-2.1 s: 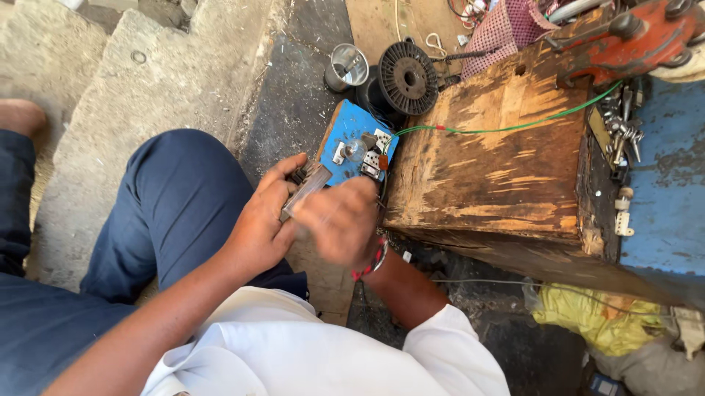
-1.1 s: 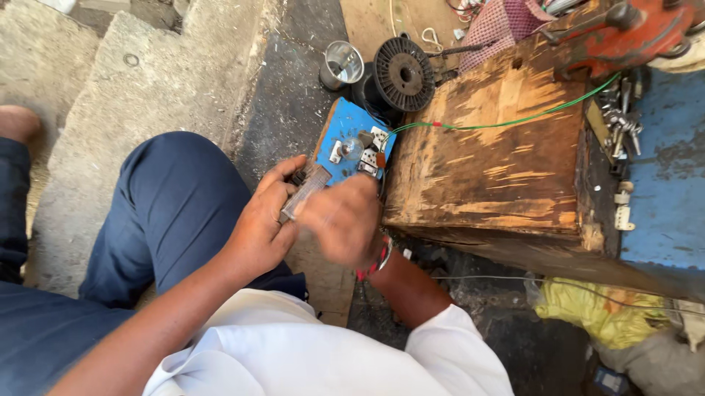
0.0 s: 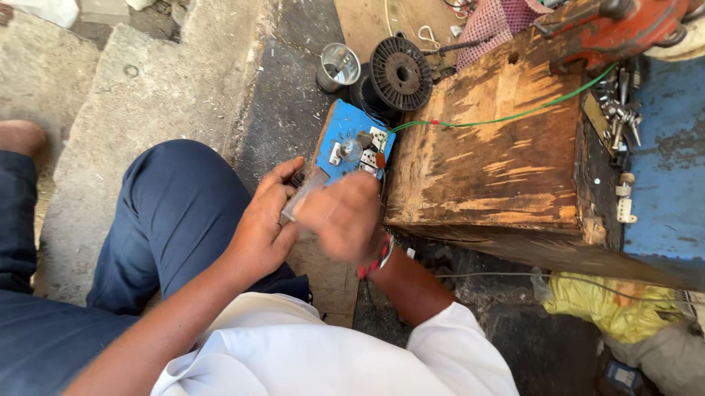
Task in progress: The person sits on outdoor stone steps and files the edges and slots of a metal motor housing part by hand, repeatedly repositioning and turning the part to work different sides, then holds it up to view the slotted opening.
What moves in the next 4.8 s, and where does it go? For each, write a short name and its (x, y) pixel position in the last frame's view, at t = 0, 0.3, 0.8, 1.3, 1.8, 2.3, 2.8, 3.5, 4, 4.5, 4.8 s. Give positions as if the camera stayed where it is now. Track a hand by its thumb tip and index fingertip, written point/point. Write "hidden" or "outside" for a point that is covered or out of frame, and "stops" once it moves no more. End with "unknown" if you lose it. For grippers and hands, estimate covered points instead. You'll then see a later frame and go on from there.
square slotted metal motor stator: (303, 194) (309, 193) (312, 193) (312, 195) (321, 191) (337, 214) (285, 180) (271, 177) (279, 187) (297, 198) (306, 203)
small piece of brown sandpaper: hidden (329, 195) (335, 193) (330, 193) (364, 178) (361, 178) (358, 178) (341, 173) (323, 155) (320, 138) (324, 151)
left hand: (297, 220)/(299, 198) (306, 219)/(304, 198) (312, 218)/(308, 199) (312, 218)/(307, 199) (317, 220)/(314, 199) (334, 240)/(326, 220) (296, 208)/(294, 179) (276, 202)/(275, 180) (285, 216)/(287, 204) (301, 228)/(305, 208) (316, 235)/(317, 209)
right hand: (323, 209)/(309, 204) (327, 202)/(316, 201) (332, 201)/(322, 198) (326, 202)/(316, 195) (360, 174)/(360, 170) (344, 185)/(341, 177) (360, 183)/(357, 171) (354, 174)/(338, 166) (330, 162)/(324, 149) (330, 137)/(319, 134) (336, 149)/(325, 146)

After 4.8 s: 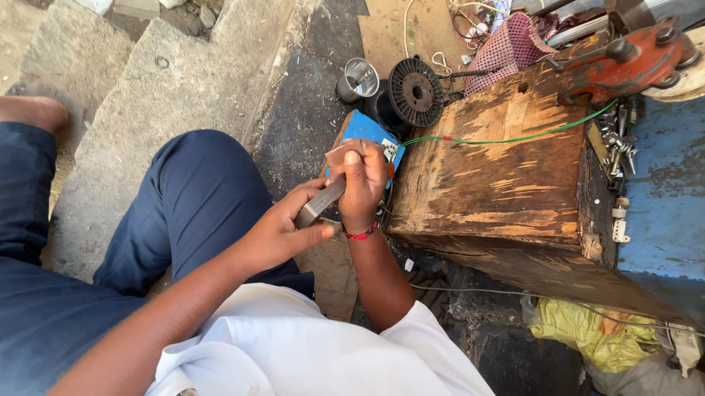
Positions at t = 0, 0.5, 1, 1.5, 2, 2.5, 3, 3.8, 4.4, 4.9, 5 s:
square slotted metal motor stator: (322, 201) (321, 195) (317, 194) (321, 197) (333, 194) (333, 192) (333, 191) (334, 194) (334, 192) (330, 197) (328, 197)
small piece of brown sandpaper: (344, 154) (347, 171) (325, 206) (327, 216) (340, 213) (340, 214) (346, 205) (355, 193) (344, 208) (334, 221) (337, 217)
right hand: (357, 153)/(345, 150) (359, 177)/(361, 172) (330, 208)/(323, 200) (333, 213)/(324, 206) (348, 208)/(338, 201) (339, 210)/(337, 202) (344, 210)/(338, 208) (351, 203)/(345, 200) (344, 209)/(338, 209) (345, 207)/(341, 202) (346, 205)/(341, 198)

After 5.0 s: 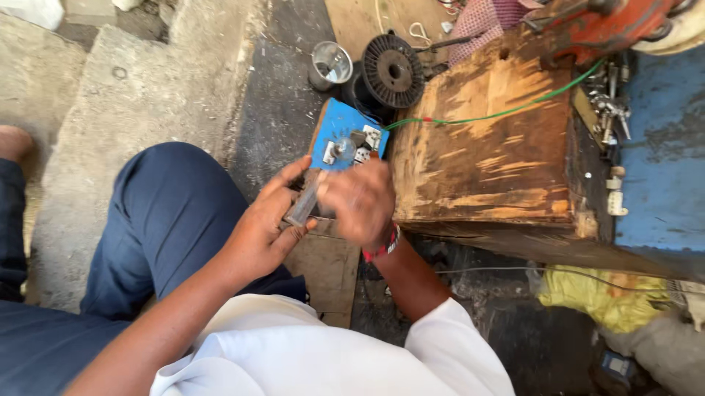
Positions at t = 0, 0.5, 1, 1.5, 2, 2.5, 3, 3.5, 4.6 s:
square slotted metal motor stator: (305, 199) (305, 201) (303, 200) (301, 197) (298, 201) (303, 201) (303, 200) (316, 219) (301, 207)
small piece of brown sandpaper: (314, 220) (326, 201) (326, 204) (326, 202) (328, 197) (322, 208) (336, 190) (348, 176) (335, 151)
left hand: (309, 228)/(305, 210) (310, 227)/(307, 211) (306, 227)/(305, 211) (304, 226)/(304, 208) (306, 226)/(302, 210) (306, 225)/(304, 210) (307, 225)/(304, 210) (320, 244)/(311, 227) (308, 236)/(312, 215)
right hand: (324, 205)/(316, 200) (323, 203)/(318, 198) (315, 210)/(316, 206) (318, 207)/(317, 203) (319, 207)/(318, 206) (320, 211)/(314, 206) (319, 207)/(315, 206) (349, 178)/(350, 173) (338, 156)/(327, 155)

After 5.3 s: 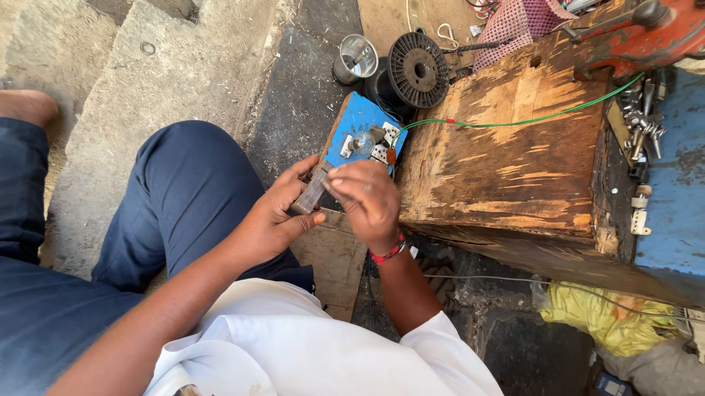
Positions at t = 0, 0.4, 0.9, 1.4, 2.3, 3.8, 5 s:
square slotted metal motor stator: (312, 190) (313, 191) (312, 191) (315, 187) (313, 185) (316, 196) (281, 175)
small piece of brown sandpaper: (334, 187) hidden hidden hidden hidden (379, 164) (328, 177)
left hand: (322, 220)/(315, 207) (316, 221)/(315, 205) (311, 220)/(314, 206) (312, 218)/(316, 200) (311, 220)/(315, 200) (319, 225)/(312, 215) (235, 159)/(277, 183)
right hand: (334, 187)/(337, 185) (326, 208)/(320, 201) (329, 211)/(318, 203) (328, 211)/(321, 200) (329, 197)/(320, 204) (375, 168)/(381, 167) (328, 181)/(328, 173)

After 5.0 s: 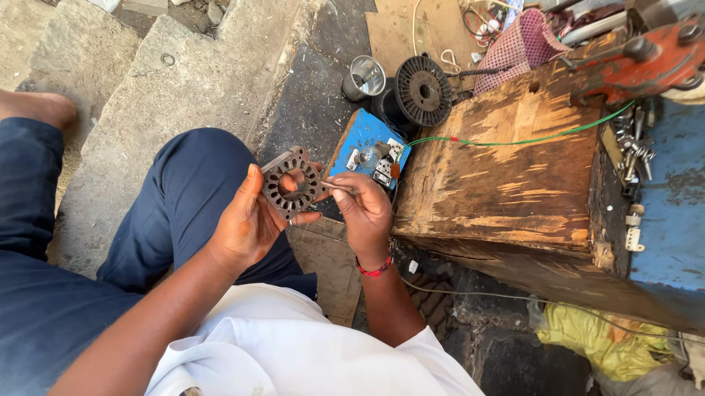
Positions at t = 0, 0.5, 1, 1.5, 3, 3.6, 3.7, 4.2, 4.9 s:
small piece of brown sandpaper: (336, 187) (314, 201) (319, 217) (320, 214) (337, 211) (325, 222) (330, 213) (327, 215) (339, 212)
left hand: (248, 165)/(287, 191) (243, 164)/(276, 187) (241, 163)/(282, 190) (246, 159)/(282, 192) (248, 154)/(286, 187) (257, 153)/(290, 186) (258, 154)/(289, 186) (259, 153)/(290, 186) (249, 148)/(286, 181)
right hand: (336, 191)/(336, 184) (323, 200)/(312, 196) (321, 212)/(318, 211) (317, 217)/(320, 212) (337, 211)/(338, 211) (321, 214)/(322, 213) (322, 212)/(322, 212) (321, 215)/(322, 214) (338, 206)/(341, 207)

